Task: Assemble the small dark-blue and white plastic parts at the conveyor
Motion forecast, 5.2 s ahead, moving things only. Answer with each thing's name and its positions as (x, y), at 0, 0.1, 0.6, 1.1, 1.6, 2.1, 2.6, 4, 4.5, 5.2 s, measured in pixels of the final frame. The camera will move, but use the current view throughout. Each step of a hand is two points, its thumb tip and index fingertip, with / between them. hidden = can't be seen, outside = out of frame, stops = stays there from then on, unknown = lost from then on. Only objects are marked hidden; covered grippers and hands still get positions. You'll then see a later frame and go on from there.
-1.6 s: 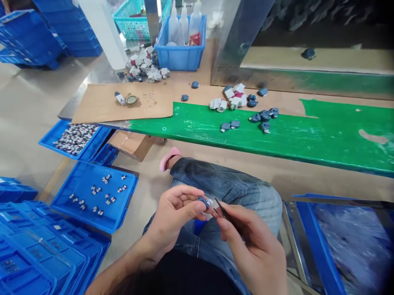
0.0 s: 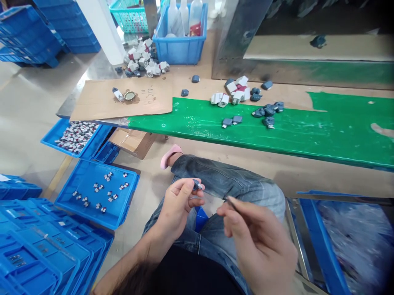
small dark-blue and white plastic part: (196, 185) (195, 185) (213, 199) (218, 203) (219, 210) (220, 213) (215, 201) (208, 212) (212, 216) (213, 213)
thin metal trimming blade: (233, 206) (236, 203) (224, 202) (226, 203) (225, 203) (225, 205) (221, 201) (226, 217) (227, 219) (221, 207)
left hand: (195, 179)/(200, 182) (194, 180)/(197, 179) (214, 203)/(213, 192) (216, 206)/(216, 196) (217, 217)/(220, 206) (219, 222)/(223, 210) (214, 207)/(215, 195) (206, 196)/(199, 234) (212, 201)/(195, 237) (222, 239)/(212, 209)
right hand: (225, 212)/(224, 200) (226, 208)/(227, 193) (217, 209)/(218, 195) (225, 211)/(223, 206) (220, 215)/(226, 200) (220, 218)/(220, 204) (225, 205)/(221, 214) (205, 224)/(205, 202) (209, 223)/(208, 213) (219, 213)/(216, 214)

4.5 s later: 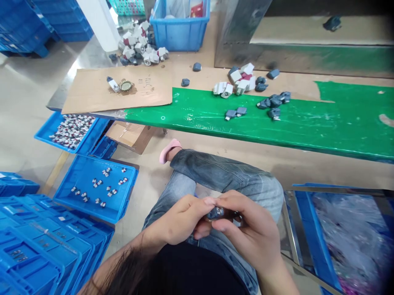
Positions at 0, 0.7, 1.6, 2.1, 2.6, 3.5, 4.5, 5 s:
small dark-blue and white plastic part: (216, 213) (217, 210) (223, 197) (214, 190) (204, 188) (218, 201) (219, 200) (212, 198)
thin metal trimming blade: (233, 216) (225, 204) (232, 192) (222, 191) (235, 195) (224, 197) (225, 209) (222, 203)
left hand: (216, 198)/(198, 234) (228, 237)/(216, 206) (234, 213)/(231, 189) (219, 196)/(217, 193) (198, 183)/(207, 196) (217, 205)/(227, 204) (215, 199)/(221, 210) (220, 207)/(219, 201)
right hand: (213, 221)/(212, 209) (224, 210)/(220, 211) (232, 191)/(231, 207) (223, 189)/(221, 207) (223, 195)/(226, 186) (225, 203)/(217, 202) (229, 196)/(221, 218) (219, 208)/(213, 200)

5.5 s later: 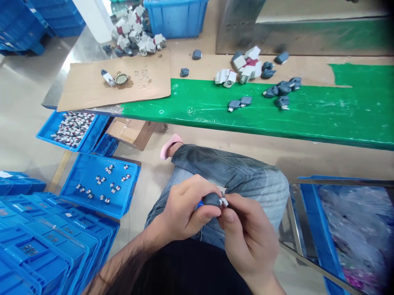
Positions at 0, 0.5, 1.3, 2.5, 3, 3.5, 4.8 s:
small dark-blue and white plastic part: (214, 200) (216, 200) (216, 192) (223, 194) (223, 217) (225, 241) (224, 206)
thin metal trimming blade: (223, 203) (223, 198) (225, 208) (230, 198) hidden hidden (234, 206)
left hand: (221, 212)/(225, 199) (232, 217)/(216, 200) (215, 189)/(211, 207) (223, 190)/(216, 211) (223, 197)/(204, 229) (227, 215)/(206, 249) (217, 184)/(209, 223)
right hand: (221, 207)/(216, 199) (224, 206)/(216, 206) (225, 194)/(216, 211) (231, 199)/(222, 204) (218, 222)/(223, 218) (243, 245)/(240, 238) (232, 211)/(219, 201)

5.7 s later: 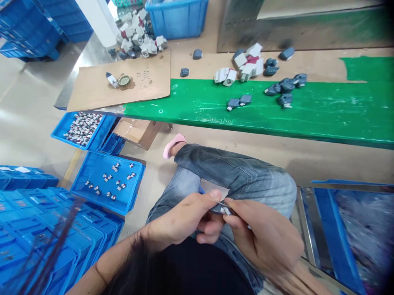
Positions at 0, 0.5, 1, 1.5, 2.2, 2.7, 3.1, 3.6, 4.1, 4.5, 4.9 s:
small dark-blue and white plastic part: (222, 209) (221, 200) (215, 204) (213, 197) (209, 189) (209, 193) (213, 199) (222, 203) (217, 202) (208, 195) (218, 202)
thin metal trimming blade: (228, 206) (221, 196) (223, 207) (231, 197) (224, 196) (225, 194) (233, 201) (243, 203) (241, 210) (236, 206) (235, 209)
left hand: (217, 187)/(211, 227) (221, 202)/(216, 214) (213, 195)/(208, 219) (219, 202)/(212, 195) (210, 196)/(216, 182) (210, 198)/(215, 191) (205, 203)/(215, 198) (209, 205)/(220, 205) (210, 205)/(223, 188) (217, 197)/(212, 190) (219, 201)/(216, 194)
right hand: (228, 211)/(223, 206) (228, 202)/(223, 212) (224, 200)/(221, 219) (219, 197)/(219, 198) (221, 197)/(215, 191) (222, 194)/(216, 197) (221, 197)/(220, 205) (222, 205)/(229, 203) (219, 210)/(229, 216) (218, 206)/(222, 200) (222, 212)/(218, 195)

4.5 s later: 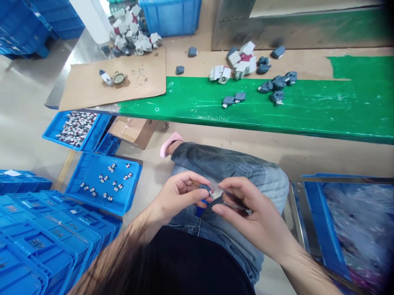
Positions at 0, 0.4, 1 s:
small dark-blue and white plastic part: (206, 191) (216, 198) (214, 200)
thin metal trimming blade: (233, 201) (232, 204) (235, 209)
left hand: (215, 193)/(210, 186) (217, 197)/(214, 190) (218, 196)/(216, 191)
right hand: (216, 201)/(220, 195) (220, 207)/(216, 190) (224, 215)/(217, 202)

